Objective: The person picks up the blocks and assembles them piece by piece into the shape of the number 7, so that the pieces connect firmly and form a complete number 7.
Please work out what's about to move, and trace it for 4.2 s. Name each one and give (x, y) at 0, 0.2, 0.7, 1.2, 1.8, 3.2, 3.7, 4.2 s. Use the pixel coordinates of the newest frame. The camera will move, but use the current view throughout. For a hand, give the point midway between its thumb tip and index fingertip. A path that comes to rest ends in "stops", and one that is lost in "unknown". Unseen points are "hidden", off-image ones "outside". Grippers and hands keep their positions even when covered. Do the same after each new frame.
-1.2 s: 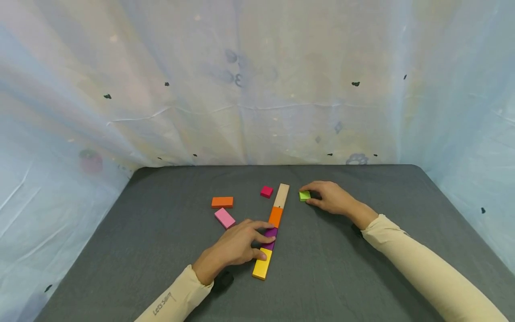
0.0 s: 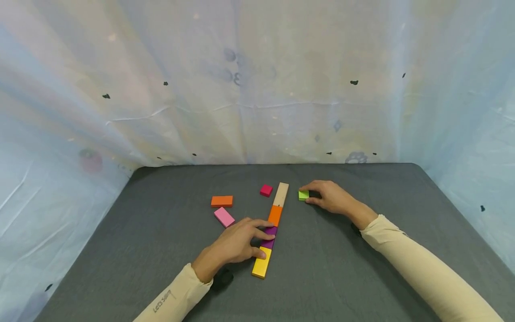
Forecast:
small lime green square block: (303, 194) (304, 195) (304, 194) (304, 194) (303, 195) (298, 188) (293, 183) (289, 182)
right hand: (300, 196) (300, 196) (300, 196) (300, 196) (299, 197) (294, 189) (289, 185) (286, 183)

